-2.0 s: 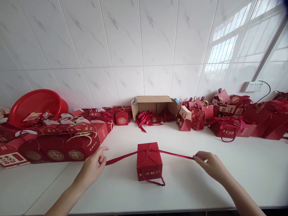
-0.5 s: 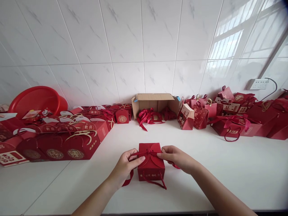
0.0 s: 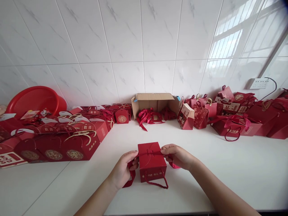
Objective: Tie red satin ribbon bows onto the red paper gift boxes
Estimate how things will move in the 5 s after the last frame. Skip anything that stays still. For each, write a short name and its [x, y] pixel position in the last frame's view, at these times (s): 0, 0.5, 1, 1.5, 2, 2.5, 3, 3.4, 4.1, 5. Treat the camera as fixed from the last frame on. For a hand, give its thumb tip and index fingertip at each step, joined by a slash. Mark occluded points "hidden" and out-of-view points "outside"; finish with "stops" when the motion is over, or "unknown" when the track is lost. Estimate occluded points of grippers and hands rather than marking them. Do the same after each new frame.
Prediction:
red gift box with red cord handles: [152, 162] [152, 162] [153, 162] [152, 161] [156, 167] [155, 170] [155, 169] [156, 170] [156, 167] [156, 167]
red satin ribbon: [150, 154] [151, 152] [155, 143] [151, 146] [152, 151] [151, 147] [153, 145] [153, 148] [154, 147] [157, 152]
left hand: [138, 152]/[135, 160] [141, 152]/[137, 147] [149, 142]/[143, 129] [142, 147]/[137, 151] [144, 155]/[139, 157] [162, 141]/[162, 143] [151, 145]/[150, 145] [151, 151]/[147, 156] [151, 149]/[144, 156] [153, 151]/[156, 151]
right hand: [161, 152]/[170, 155] [168, 144]/[170, 155] [159, 145]/[156, 142] [155, 145]/[152, 149] [156, 147]/[156, 153] [152, 152]/[158, 160] [153, 146]/[164, 157] [154, 146]/[159, 146] [157, 150]/[153, 152] [165, 148]/[161, 144]

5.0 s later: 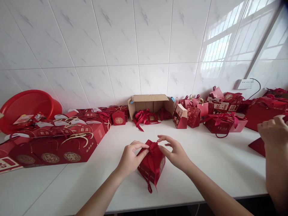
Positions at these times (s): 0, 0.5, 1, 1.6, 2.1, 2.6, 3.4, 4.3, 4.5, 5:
red gift box with red cord handles: [152, 164] [152, 172] [152, 172] [152, 171] [151, 171] [151, 172] [153, 170] stops
red satin ribbon: [152, 150] [152, 156] [150, 156] [150, 156] [151, 156] [152, 156] [156, 155] stops
left hand: [148, 149]/[151, 149] [148, 152]/[153, 153] [144, 153]/[149, 148] [141, 153]/[147, 151] [147, 153]/[145, 155] [147, 151]/[145, 156] [156, 151]/[149, 153] [154, 149]/[145, 154] [155, 151]/[144, 154] [155, 156]/[145, 156]
right hand: [159, 146]/[156, 143] [161, 156]/[156, 154] [160, 154]/[150, 154] [158, 159]/[148, 166] [159, 158]/[148, 164] [158, 157]/[149, 165] [163, 149]/[159, 150] [163, 150]/[161, 150] [164, 151]/[163, 151] [167, 150]/[169, 151]

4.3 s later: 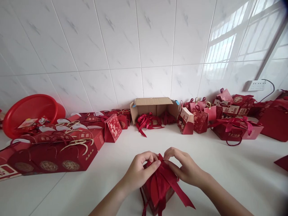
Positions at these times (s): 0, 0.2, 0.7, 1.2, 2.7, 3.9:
red satin ribbon: [160, 166] [161, 167] [161, 168] [162, 167] [163, 172] [160, 172]
left hand: [159, 161]/[149, 167] [160, 164]/[148, 167] [160, 170]/[149, 169] [160, 169]/[151, 169] [163, 171]/[151, 173] [156, 169]/[152, 171]
right hand: [169, 163]/[167, 164] [170, 164]/[169, 165] [173, 162]/[176, 164] [170, 155]/[174, 165] [169, 163]/[177, 170] [170, 161]/[178, 169]

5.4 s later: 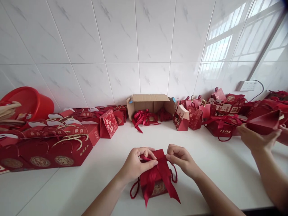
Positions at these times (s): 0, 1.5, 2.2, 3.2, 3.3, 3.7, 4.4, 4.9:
red gift box with red cord handles: [155, 176] [223, 137] stops
red satin ribbon: [158, 163] [222, 124] stops
red gift box with gold cord handles: [72, 151] [75, 147] [106, 166] [159, 167] [157, 163] [152, 148] [152, 142] [152, 142]
red satin ribbon: hidden hidden hidden hidden hidden hidden [138, 116] [152, 119]
left hand: [157, 162]/[149, 164] [83, 152]/[67, 144] [102, 173]/[85, 163] [149, 174]/[143, 151] [149, 167]/[145, 148] [140, 150]/[141, 146] [137, 115]/[137, 119] [149, 117]/[148, 120]
right hand: [165, 154]/[174, 162] [193, 174]/[188, 163] [193, 175]/[189, 163] [172, 154]/[176, 157] [172, 151]/[179, 154] [189, 164]/[177, 157] [165, 118]/[161, 116] [156, 114]/[157, 123]

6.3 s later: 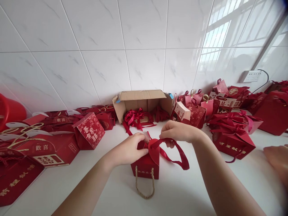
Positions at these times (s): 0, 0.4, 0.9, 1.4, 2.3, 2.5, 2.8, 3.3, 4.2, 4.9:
red satin ribbon: [177, 148] [178, 154] [179, 154] [162, 151] [166, 132] [154, 141] [153, 145] [153, 143] [147, 142] [145, 146]
left hand: [149, 149]/[151, 147] [151, 144]/[149, 148] [151, 145]/[150, 148] [147, 128]/[148, 130] [137, 138]/[139, 134] [136, 140]/[140, 133] [137, 140]/[141, 134] [138, 140]/[142, 135] [136, 135]/[134, 140] [135, 143]/[141, 137]
right hand: [163, 139]/[168, 146] [164, 144]/[168, 149] [162, 145]/[168, 149] [151, 138]/[146, 139] [164, 115]/[165, 121] [148, 131]/[149, 135] [145, 141]/[148, 144] [146, 136]/[145, 141] [144, 139]/[150, 143] [159, 147]/[162, 145]

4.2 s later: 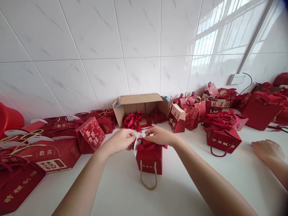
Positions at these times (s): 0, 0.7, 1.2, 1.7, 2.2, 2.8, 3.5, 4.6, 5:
red gift box with gold cord handles: [149, 156] [150, 156] [147, 190] [149, 197] [148, 196] [149, 188] [150, 193] stops
red satin ribbon: [148, 142] [146, 145] [149, 168] [151, 172] [149, 168] [149, 173] [153, 169] [149, 172] [150, 183]
left hand: [138, 136]/[135, 140] [136, 142]/[142, 136] [135, 172]/[134, 172] [132, 180]/[127, 181] [128, 166]/[124, 168] [131, 175]/[127, 177] [126, 215]/[133, 188] [81, 178]/[85, 186] [72, 160]/[79, 165]
right hand: [145, 139]/[151, 142] [159, 146]/[161, 144] [160, 172]/[165, 177] [168, 162]/[172, 171] [180, 162]/[181, 169] [177, 167]/[178, 176] [170, 185]/[163, 191] [195, 161]/[192, 163] [202, 145]/[197, 146]

